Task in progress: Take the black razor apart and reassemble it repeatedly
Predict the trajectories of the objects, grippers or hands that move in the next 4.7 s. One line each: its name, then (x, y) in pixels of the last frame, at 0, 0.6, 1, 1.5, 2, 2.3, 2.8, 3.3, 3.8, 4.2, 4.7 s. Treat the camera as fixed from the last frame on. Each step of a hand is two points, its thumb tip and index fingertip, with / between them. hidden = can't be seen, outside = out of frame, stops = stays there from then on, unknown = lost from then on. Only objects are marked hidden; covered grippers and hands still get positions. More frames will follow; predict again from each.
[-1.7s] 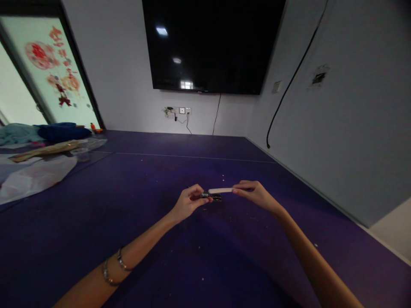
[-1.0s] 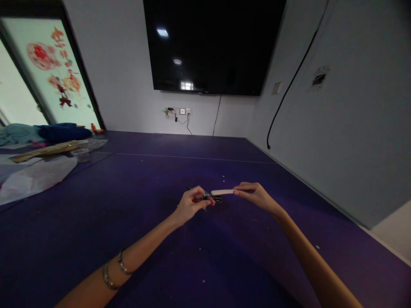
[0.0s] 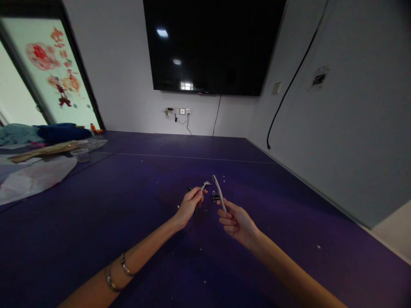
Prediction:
slim beige cleaning brush: (220, 194) (221, 204) (222, 203) (220, 206) (221, 212) (220, 210) (222, 214) (220, 213) (230, 178) (222, 190) (224, 194)
left hand: (204, 191)/(207, 193) (205, 194)/(207, 195) (206, 195)/(208, 195) (208, 196)/(209, 196) (208, 198)/(210, 197) (208, 199)/(210, 198) (209, 198)/(211, 197) (207, 195)/(210, 193) (206, 193)/(204, 196) (207, 194)/(206, 196) (209, 196)/(209, 198)
right hand: (222, 198)/(220, 204) (222, 212)/(218, 218) (223, 212)/(219, 218) (221, 215)/(217, 221) (222, 218)/(218, 225) (221, 218)/(218, 225) (222, 220)/(218, 228) (222, 221)/(217, 229) (236, 187)/(232, 197) (229, 195)/(229, 207) (230, 197)/(229, 208)

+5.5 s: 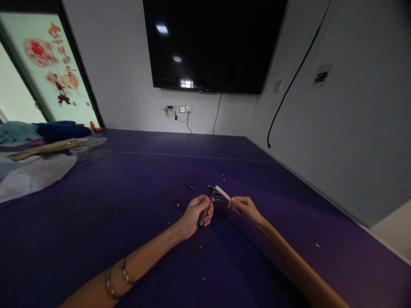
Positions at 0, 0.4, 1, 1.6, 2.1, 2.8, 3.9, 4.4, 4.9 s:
black razor handle: (207, 205) (203, 192) (203, 193) (205, 196) (206, 196) (207, 196) (202, 198) stops
slim beige cleaning brush: (225, 195) (226, 182) (220, 187) (220, 195) (223, 191) (226, 186) (209, 207) (211, 199) (211, 201)
left hand: (212, 197)/(213, 202) (207, 193)/(207, 197) (207, 193)/(206, 198) (207, 198)/(208, 200) (208, 198)/(209, 202) (211, 198)/(211, 202) (207, 195)/(208, 194) stops
right hand: (231, 198)/(228, 209) (233, 190)/(228, 197) (230, 194)/(230, 204) (231, 197)/(233, 208) (233, 195)/(233, 206) (234, 193)/(232, 200) (211, 219)/(207, 221) (209, 216)/(210, 222) (211, 216)/(212, 222)

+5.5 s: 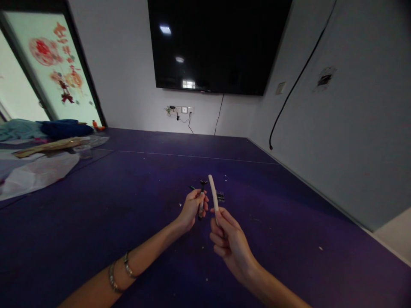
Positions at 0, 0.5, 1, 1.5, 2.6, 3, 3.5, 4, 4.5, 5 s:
black razor handle: (201, 197) (202, 197) (202, 199) (203, 199) (206, 200) (206, 199) (206, 198) (203, 192) (202, 187) (202, 188)
slim beige cleaning brush: hidden (217, 185) (217, 188) (218, 187) (219, 187) (222, 188) (223, 186) (242, 168) (220, 206) (210, 211)
left hand: (207, 194)/(207, 195) (205, 201)/(205, 199) (206, 203)/(205, 202) (207, 203)/(206, 203) (210, 204)/(207, 204) (209, 202)/(208, 203) (209, 201)/(208, 203) (208, 196)/(207, 196) (207, 190)/(205, 190) (208, 190)/(206, 190)
right hand: (216, 211)/(215, 216) (225, 190)/(223, 195) (224, 194)/(223, 197) (225, 193)/(223, 198) (225, 193)/(223, 197) (226, 194)/(224, 197) (228, 191)/(226, 195) (239, 179)/(234, 176) (217, 203)/(219, 209) (209, 206)/(213, 208)

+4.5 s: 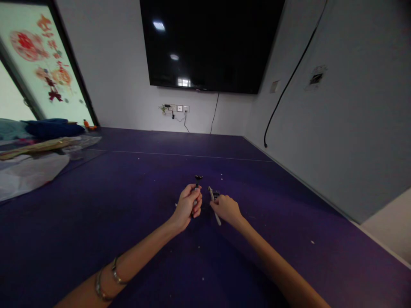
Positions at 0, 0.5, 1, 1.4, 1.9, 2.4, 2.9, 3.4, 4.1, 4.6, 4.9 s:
black razor handle: (197, 187) (198, 188) (201, 190) (202, 195) (202, 195) (202, 196) (205, 199) (206, 203) stops
slim beige cleaning brush: (215, 206) (204, 211) stops
dark razor blade cartridge: (216, 193) (216, 193) (216, 193) (214, 194) (214, 193) (215, 188) (215, 186) (208, 189) (207, 189) stops
left hand: (202, 189)/(201, 189) (203, 190)/(201, 190) (204, 193)/(204, 192) (206, 195)/(207, 193) (206, 195)/(206, 193) (206, 196)/(206, 193) (210, 201)/(204, 199) (213, 207)/(210, 205) (214, 208)/(210, 206) (216, 209)/(212, 213) (217, 210)/(213, 214)
right hand: (213, 201)/(215, 208) (205, 205)/(209, 207) (219, 193)/(218, 195) (217, 195)/(214, 194) (218, 194)/(216, 194) (222, 191)/(215, 190) (219, 189)/(214, 187) (214, 191)/(208, 189) (213, 192)/(208, 191) (213, 193)/(208, 193) (214, 195)/(209, 194)

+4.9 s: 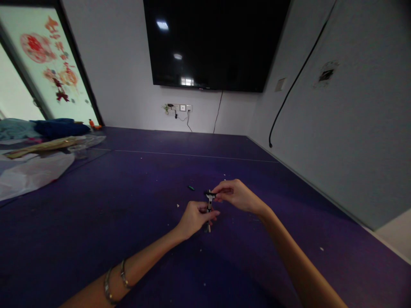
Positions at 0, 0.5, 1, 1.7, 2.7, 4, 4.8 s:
black razor handle: (209, 206) (207, 201) (199, 198) (197, 201) (202, 203) stops
dark razor blade cartridge: (210, 193) (208, 186) (200, 179) (201, 188) (203, 191) (203, 191) hidden
dark razor blade cartridge: (191, 187) (191, 187) (191, 187) (191, 187) (191, 187) (200, 183) (211, 185)
left hand: (219, 212)/(216, 217) (214, 203)/(215, 203) (205, 187)/(209, 183) (181, 169)/(183, 174) (186, 191)/(187, 187) (200, 187)/(202, 178) (211, 193)/(215, 179)
right hand: (217, 197)/(212, 196) (217, 189)/(211, 184) (204, 205)/(206, 211) (203, 202)/(206, 208) (220, 203)/(217, 190) (220, 188)/(219, 183) (213, 188)/(213, 180)

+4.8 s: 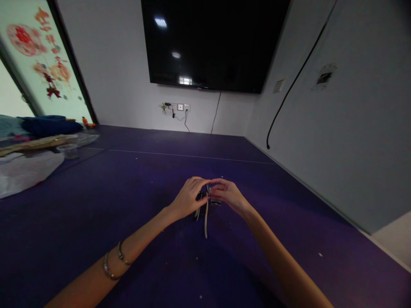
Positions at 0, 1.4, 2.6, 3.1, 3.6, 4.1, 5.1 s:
dark razor blade cartridge: (208, 190) (208, 191) (216, 197) stops
left hand: (207, 197)/(212, 183) (203, 190)/(208, 189) (213, 204)/(217, 193) (214, 205)/(217, 195) (214, 205)/(217, 199) (214, 206)/(216, 201) (203, 209)/(199, 208)
right hand: (211, 192)/(210, 183) (213, 192)/(211, 191) (221, 198)/(218, 197) (220, 199)/(218, 198) (221, 199)/(216, 199) (221, 199)/(216, 199) (219, 194)/(216, 193)

